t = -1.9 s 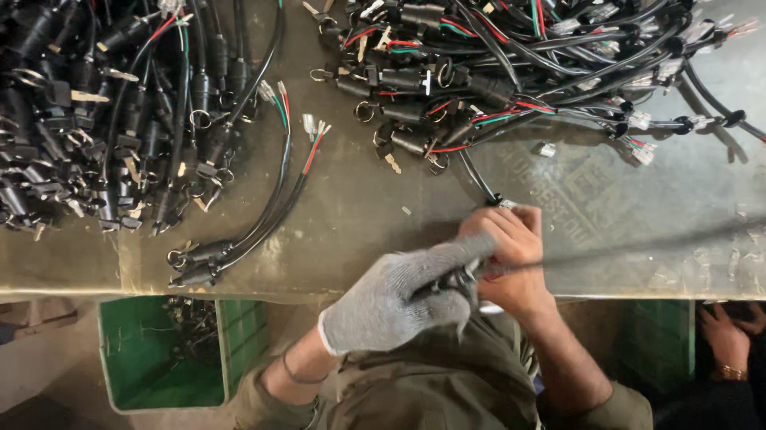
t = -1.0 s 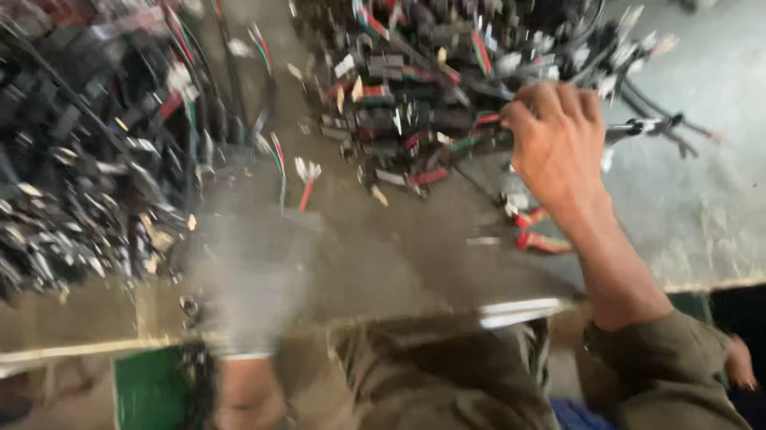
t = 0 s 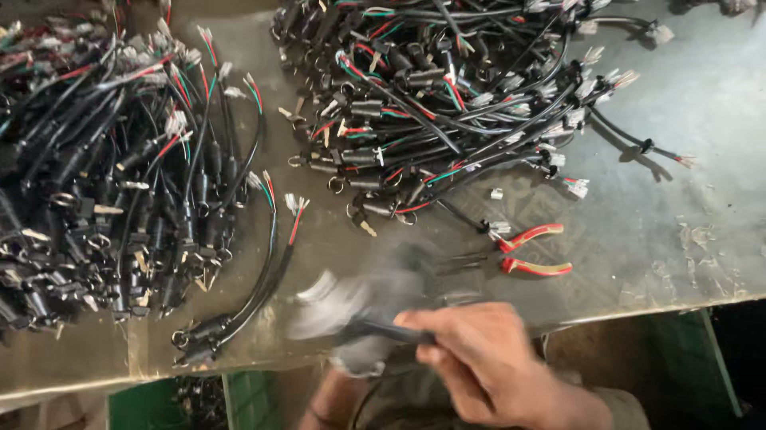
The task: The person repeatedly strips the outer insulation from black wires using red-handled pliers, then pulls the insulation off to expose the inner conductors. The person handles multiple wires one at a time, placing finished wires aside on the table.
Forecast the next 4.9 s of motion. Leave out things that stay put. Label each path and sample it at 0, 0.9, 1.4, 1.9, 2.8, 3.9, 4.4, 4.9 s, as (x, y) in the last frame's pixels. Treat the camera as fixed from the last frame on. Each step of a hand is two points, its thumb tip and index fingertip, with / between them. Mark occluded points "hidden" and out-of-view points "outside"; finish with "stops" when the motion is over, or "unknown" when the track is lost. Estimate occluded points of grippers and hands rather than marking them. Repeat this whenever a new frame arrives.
red-handled pliers: (512, 254) (512, 254) (512, 254) (512, 254) (512, 254) (512, 254) (546, 267) (464, 292)
black cable with key switch: (389, 331) (522, 325) (372, 267) (355, 291) (357, 289) (378, 222) (468, 243) (489, 237)
left hand: (393, 287)/(403, 276) (504, 370)/(498, 334) (411, 276)/(411, 256) (437, 298)/(421, 276) (434, 294)/(433, 269) (435, 302)/(436, 265) (418, 293)/(432, 278) (418, 307)/(432, 274)
right hand: (417, 351)/(411, 321) (724, 293)/(678, 322) (438, 296)/(459, 256) (457, 294)/(447, 269) (447, 296)/(439, 276) (446, 292)/(454, 271) (524, 281)/(522, 262) (445, 285)/(460, 272)

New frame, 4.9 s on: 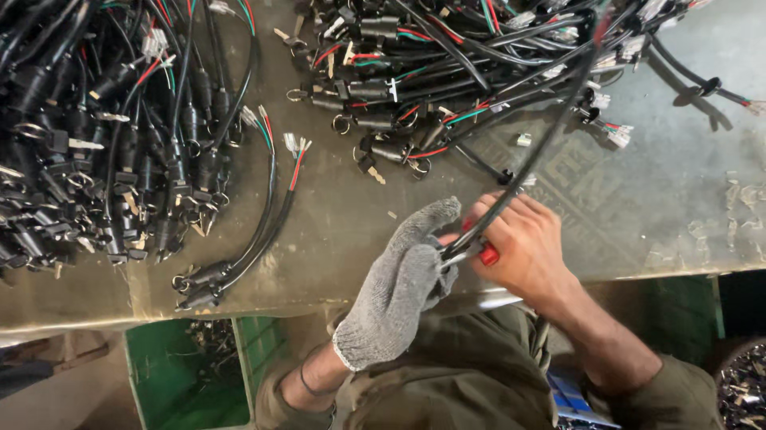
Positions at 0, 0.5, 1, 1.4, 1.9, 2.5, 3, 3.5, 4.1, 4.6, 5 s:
red-handled pliers: (480, 245) (474, 257) (474, 255) (480, 264) (503, 209) (519, 199) stops
black cable with key switch: (515, 185) (493, 178) (519, 179) (522, 203) (324, 191) hidden hidden hidden hidden hidden hidden
black cable with key switch: hidden hidden hidden hidden hidden outside (476, 229) (409, 267) (427, 228) (563, 281) (384, 163)
left hand: (430, 259)/(446, 224) (452, 277)/(426, 215) (436, 265)/(426, 216) (450, 302)/(453, 233) (336, 233)/(310, 195) (383, 171)/(360, 117) (458, 293)/(472, 293) (417, 253)/(426, 213) (425, 248)/(440, 222) (511, 317)/(518, 286) (418, 225)/(425, 209)
right hand: (458, 236)/(476, 223) (459, 262)/(463, 238) (465, 262)/(472, 237) (456, 254)/(464, 237) (470, 227)/(506, 187) outside (562, 182)/(568, 173) (451, 257)/(445, 247) (452, 257)/(450, 236) outside/(737, 259) (429, 232)/(429, 196)

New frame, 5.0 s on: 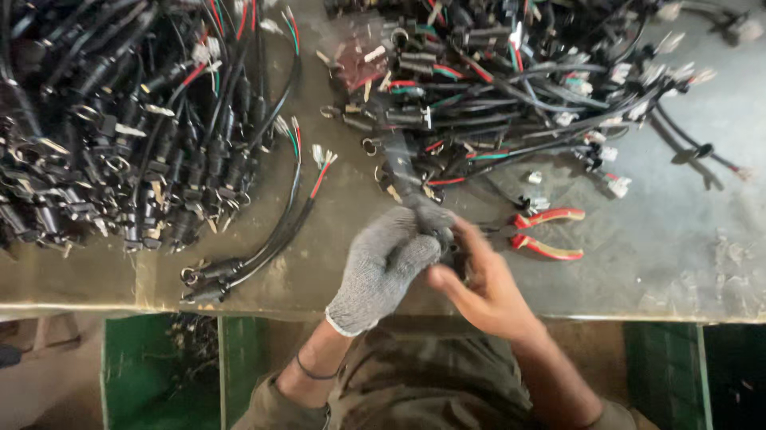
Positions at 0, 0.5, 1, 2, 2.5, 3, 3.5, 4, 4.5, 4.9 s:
red-handled pliers: (527, 232) (527, 232) (527, 232) (527, 232) (527, 232) (527, 232) (524, 233) (502, 268) (487, 267) (482, 277)
black cable with key switch: (407, 185) (400, 265) (370, 276) (411, 213) (416, 207) (431, 221) (447, 173) (505, 249) (503, 240) (494, 223)
left hand: (433, 246)/(440, 232) (448, 268)/(443, 244) (451, 278)/(437, 260) (448, 268)/(442, 243) (462, 294)/(471, 248) (461, 281)/(469, 272) (430, 253)/(441, 236) (448, 274)/(470, 249) (450, 302)/(456, 241) (458, 295)/(443, 239)
right hand: (441, 254)/(444, 221) (459, 260)/(481, 235) (466, 270)/(461, 241) (463, 274)/(457, 248) (463, 278)/(449, 270) (464, 290)/(442, 281) (492, 267)/(529, 214) (482, 273)/(477, 260) (468, 267)/(481, 256) (466, 284)/(475, 254)

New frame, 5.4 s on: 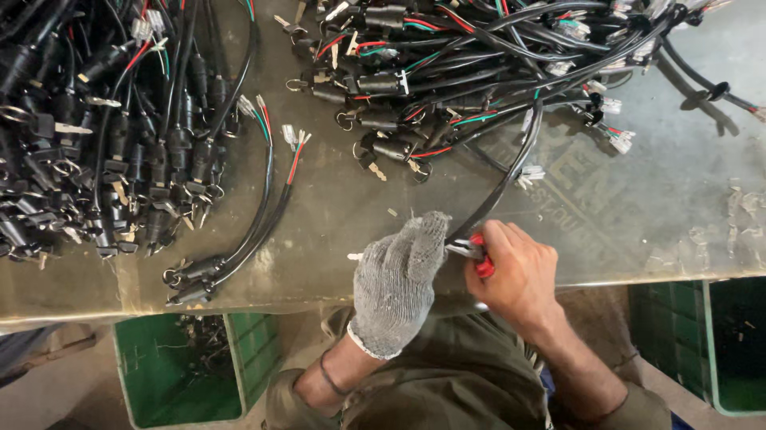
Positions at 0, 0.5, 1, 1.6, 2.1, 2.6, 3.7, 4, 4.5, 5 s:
red-handled pliers: (480, 253) (481, 260) (484, 211) (501, 208) stops
black cable with key switch: (497, 193) (518, 235) (261, 156) (97, 120) stops
black cable with key switch: hidden hidden hidden (538, 22) (508, 201) (399, 257) (399, 139) (384, 224) (360, 234) (405, 202)
left hand: (434, 259)/(436, 221) (445, 305)/(458, 234) (268, 220)/(219, 172) (414, 181)/(365, 113) (453, 260)/(454, 240) (301, 218)/(359, 190) (407, 199)/(415, 169) (418, 234)/(416, 210) (446, 255)/(425, 207) (457, 252)/(458, 220)
right hand: (469, 258)/(482, 241) (451, 260)/(461, 237) (446, 225)/(483, 161) (553, 51)/(542, 64) (513, 197)/(488, 201) (436, 281)/(442, 266) (430, 223)/(454, 169) (460, 233)/(456, 196) (463, 249)/(451, 221) (470, 242)/(452, 229)

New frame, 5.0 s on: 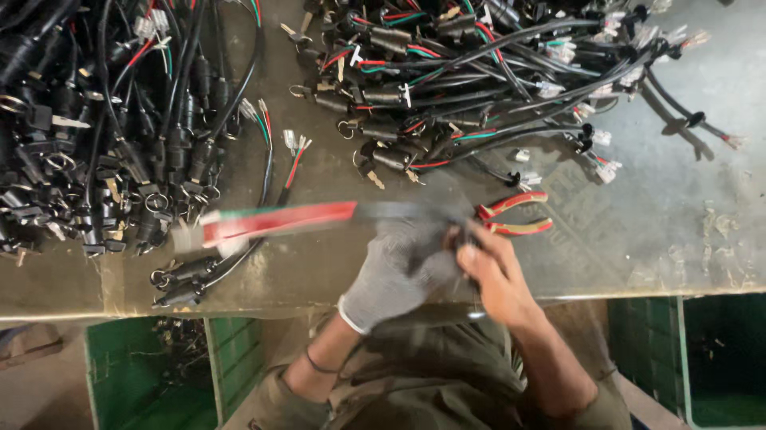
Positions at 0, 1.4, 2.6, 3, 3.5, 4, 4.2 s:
red-handled pliers: (496, 219) (527, 214) (463, 263) (451, 268) (465, 266) (461, 215) (461, 215)
black cable with key switch: (401, 211) (433, 184) (495, 189) (496, 202) (479, 198) (106, 107) (105, 102)
left hand: (451, 262)/(453, 230) (418, 259)/(436, 234) (433, 282)/(415, 229) (417, 271)/(412, 223) (435, 308)/(438, 243) (226, 173)/(161, 142) (358, 195)/(350, 159)
right hand: (462, 253)/(444, 240) (509, 231)/(496, 208) (459, 268)/(464, 244) (432, 276)/(454, 256) (442, 269)/(443, 247) (452, 200)/(466, 158) (459, 162)/(462, 143)

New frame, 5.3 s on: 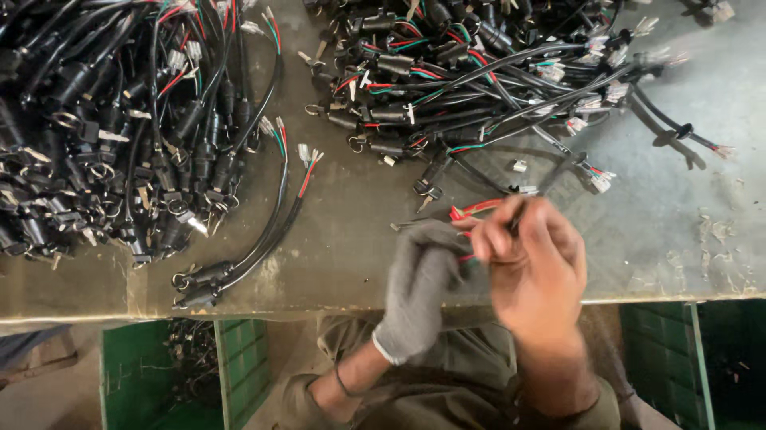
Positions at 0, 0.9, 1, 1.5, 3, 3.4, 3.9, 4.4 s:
black cable with key switch: (515, 223) (498, 279) (589, 366) (420, 170) (383, 225) (391, 223) (423, 185) (419, 151)
left hand: (438, 256)/(449, 240) (460, 301)/(478, 282) (528, 386)/(539, 360) (425, 244)/(438, 229) (453, 263)/(456, 238) (455, 282)/(465, 247) (449, 270)/(457, 259) (408, 236)/(420, 216)
right hand: (515, 227)/(491, 234) (547, 273)/(531, 219) (732, 291)/(697, 258) (485, 227)/(486, 195) (463, 265)/(451, 242) (461, 268)/(448, 264) (455, 276)/(439, 262) (447, 254)/(468, 221)

